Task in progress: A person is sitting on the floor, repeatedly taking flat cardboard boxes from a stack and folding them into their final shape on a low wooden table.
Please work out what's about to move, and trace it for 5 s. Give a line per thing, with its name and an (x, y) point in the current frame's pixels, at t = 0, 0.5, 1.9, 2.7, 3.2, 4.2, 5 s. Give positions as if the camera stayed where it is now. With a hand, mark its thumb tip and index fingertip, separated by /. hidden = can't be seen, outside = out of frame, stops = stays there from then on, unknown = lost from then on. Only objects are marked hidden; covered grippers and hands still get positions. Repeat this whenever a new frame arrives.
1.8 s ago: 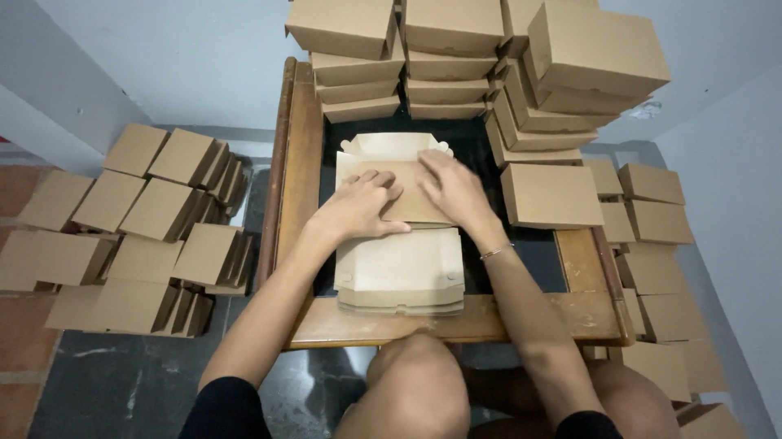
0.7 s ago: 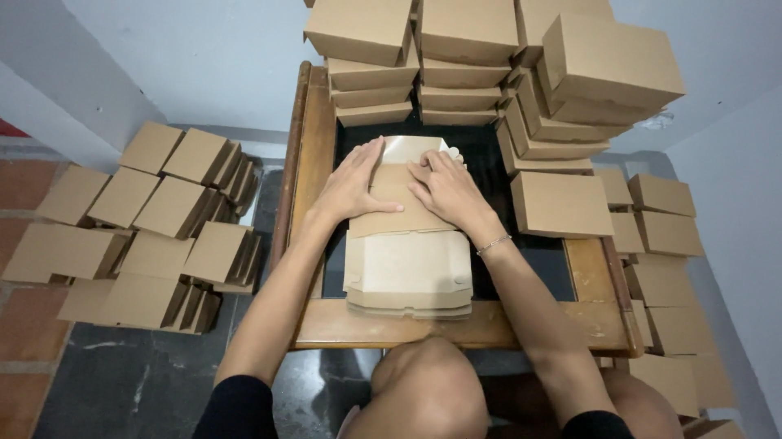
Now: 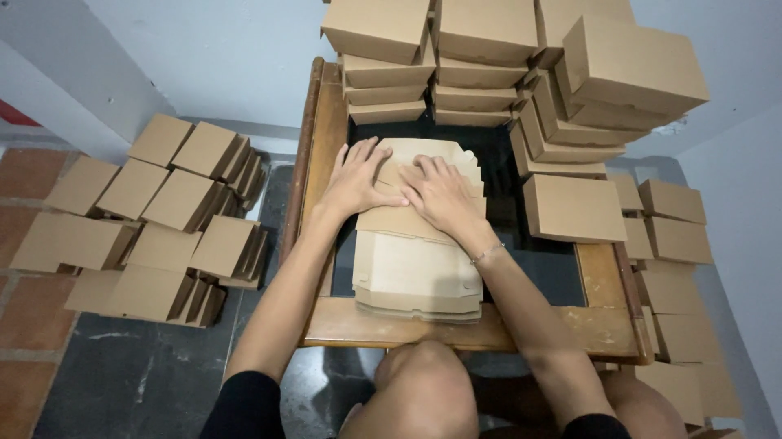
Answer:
flat cardboard box blank: (409, 205) (407, 205) (427, 206) (427, 147) (415, 141) (421, 231) (417, 228)
left hand: (408, 209)/(392, 152) (405, 207)/(403, 162) (425, 197)/(419, 167) (383, 134)/(388, 125) (375, 133)/(380, 129) (393, 170)/(396, 151) (383, 163)/(393, 166)
right hand: (403, 191)/(408, 181) (411, 191)/(408, 179) (460, 176)/(461, 174) (469, 158)/(460, 154) (450, 169)/(449, 165) (452, 173)/(461, 162) (463, 171)/(457, 170)

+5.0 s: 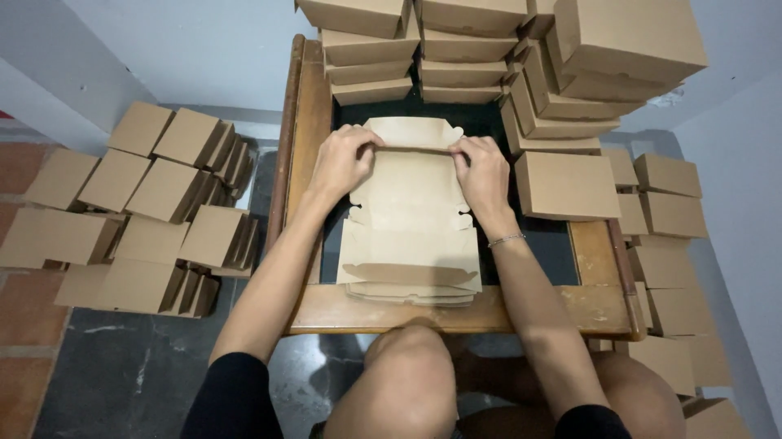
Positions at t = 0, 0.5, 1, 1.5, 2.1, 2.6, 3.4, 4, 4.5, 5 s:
left hand: (372, 149)/(382, 152) (383, 161)/(387, 157) (383, 157)/(390, 123) (409, 173)/(418, 156) (408, 203)/(384, 139) (439, 219)/(430, 154) (402, 169)/(392, 131) (386, 159)/(394, 149) (380, 157)/(390, 146) (376, 155)/(390, 152)
right hand: (456, 154)/(449, 154) (434, 168)/(439, 159) (390, 165)/(391, 154) (426, 171)/(432, 153) (409, 179)/(401, 153) (446, 173)/(433, 152) (442, 160)/(435, 144) (457, 160)/(445, 149) (453, 161)/(450, 145) (456, 170)/(464, 145)

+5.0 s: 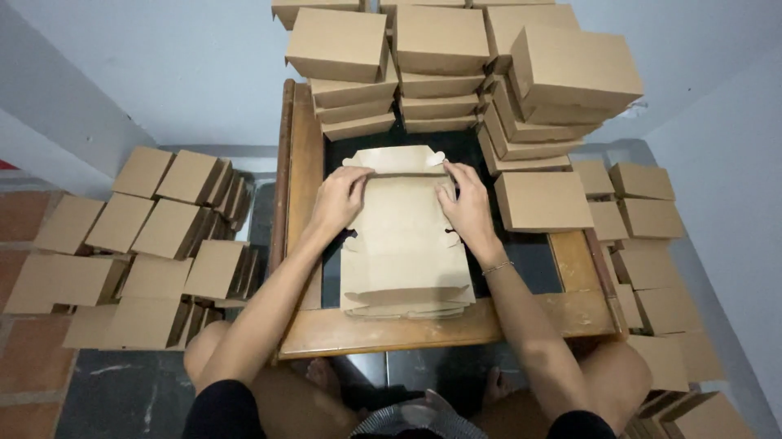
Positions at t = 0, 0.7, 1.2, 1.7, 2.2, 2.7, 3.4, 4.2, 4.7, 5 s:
flat cardboard box blank: (403, 239) (385, 198) (429, 256) (439, 262) (435, 264) (442, 271) (442, 274) (439, 274) (417, 253) (417, 250)
left hand: (362, 177)/(375, 173) (293, 165)/(300, 153) (356, 268)/(358, 248) (382, 304)/(376, 275) (370, 309)/(372, 295) (367, 295)/(365, 282) (368, 290)/(369, 278) (371, 294)/(364, 283) (354, 284)/(343, 283) (381, 290)/(376, 281)
right hand: (438, 185)/(443, 161) (451, 234)/(449, 215) (463, 281)/(473, 261) (412, 333)/(416, 312) (409, 318)/(415, 316) (380, 327)/(378, 300) (381, 329)/(378, 307) (390, 328)/(382, 303) (395, 303)/(393, 294) (397, 281)/(393, 279)

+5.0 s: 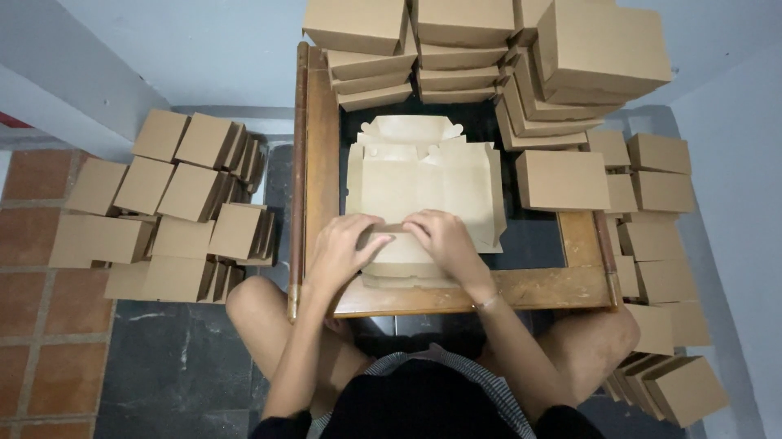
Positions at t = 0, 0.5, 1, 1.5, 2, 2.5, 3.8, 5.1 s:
flat cardboard box blank: (425, 198) (423, 199) (421, 202) (419, 201) (420, 201) (410, 193) (401, 194) (403, 193)
left hand: (388, 236)/(383, 227) (377, 225)/(377, 226) (372, 227)/(374, 225) (387, 230)/(382, 226) (385, 232)/(375, 212) (394, 229)/(391, 228) (398, 216)/(397, 220) (412, 222)/(400, 204)
right hand: (403, 228)/(400, 226) (405, 252)/(408, 243) (404, 252)/(400, 237) (422, 255)/(415, 239) (426, 258)/(420, 232) (424, 249)/(419, 226) (402, 249)/(397, 239) (412, 256)/(421, 218)

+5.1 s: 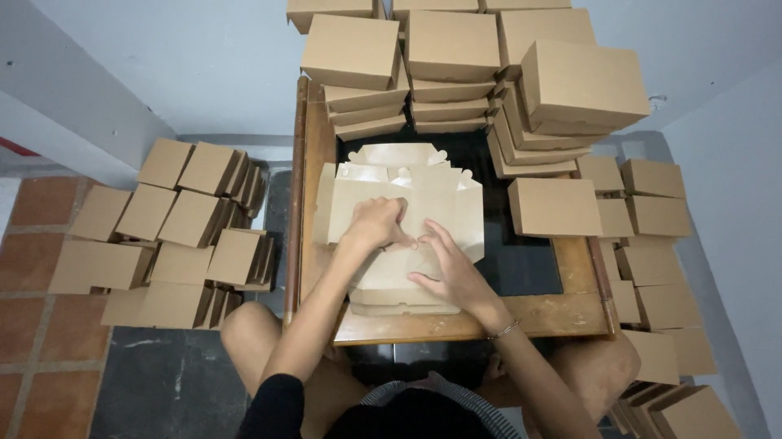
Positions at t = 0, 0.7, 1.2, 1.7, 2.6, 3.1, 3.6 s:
flat cardboard box blank: (400, 217) (402, 217) (379, 211) stops
left hand: (409, 244)/(397, 227) (400, 250)/(388, 226) (390, 239)/(383, 240) (395, 271)/(393, 248) (386, 236)/(390, 236) (397, 236)/(394, 238) (391, 245)/(390, 217)
right hand: (408, 279)/(417, 241) (411, 277)/(416, 246) (420, 267)/(420, 247) (420, 268)/(416, 248) (416, 241)/(428, 211) (417, 248)/(440, 211) (414, 245)/(425, 212)

